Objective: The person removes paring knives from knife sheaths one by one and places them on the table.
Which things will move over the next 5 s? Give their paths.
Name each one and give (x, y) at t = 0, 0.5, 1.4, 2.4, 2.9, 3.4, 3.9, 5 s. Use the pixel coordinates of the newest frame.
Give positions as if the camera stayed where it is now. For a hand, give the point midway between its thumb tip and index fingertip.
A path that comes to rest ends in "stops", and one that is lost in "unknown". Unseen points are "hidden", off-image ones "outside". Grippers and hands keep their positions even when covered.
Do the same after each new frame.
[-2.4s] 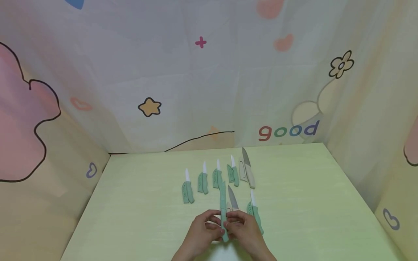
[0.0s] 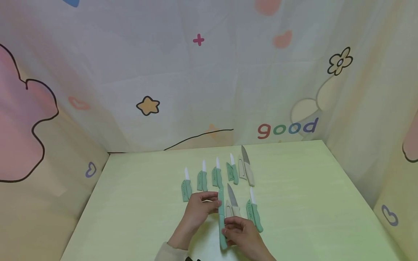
green-handled paring knife with white blade: (222, 220) (223, 219) (223, 222) (218, 241) (224, 232) (228, 222) (229, 214) (229, 211)
green knife sheath: (221, 199) (221, 199) (221, 200) (214, 193) (212, 197) (217, 208) (222, 217) (224, 219)
left hand: (221, 194) (222, 193) (220, 193) (213, 186) (213, 191) (218, 201) (223, 209) (224, 211)
right hand: (223, 220) (223, 220) (223, 223) (220, 241) (225, 231) (229, 221) (230, 214) (229, 211)

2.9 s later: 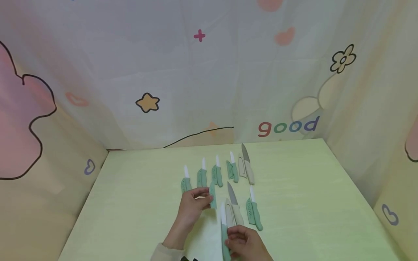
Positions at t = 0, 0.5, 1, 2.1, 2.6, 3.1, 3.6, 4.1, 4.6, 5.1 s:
green-handled paring knife with white blade: (224, 231) (228, 220) (229, 213) (229, 210) (227, 211) (222, 213) (217, 215) (213, 217) (209, 219) (207, 218)
green knife sheath: (212, 196) (217, 206) (222, 216) (224, 218) (222, 219) (217, 223) (213, 225) (208, 226) (203, 225) (202, 224)
left hand: (214, 189) (218, 199) (223, 207) (224, 210) (223, 212) (218, 214) (213, 215) (209, 217) (204, 216) (204, 214)
right hand: (225, 230) (229, 220) (230, 213) (229, 210) (228, 211) (223, 213) (218, 217) (214, 219) (210, 220) (208, 219)

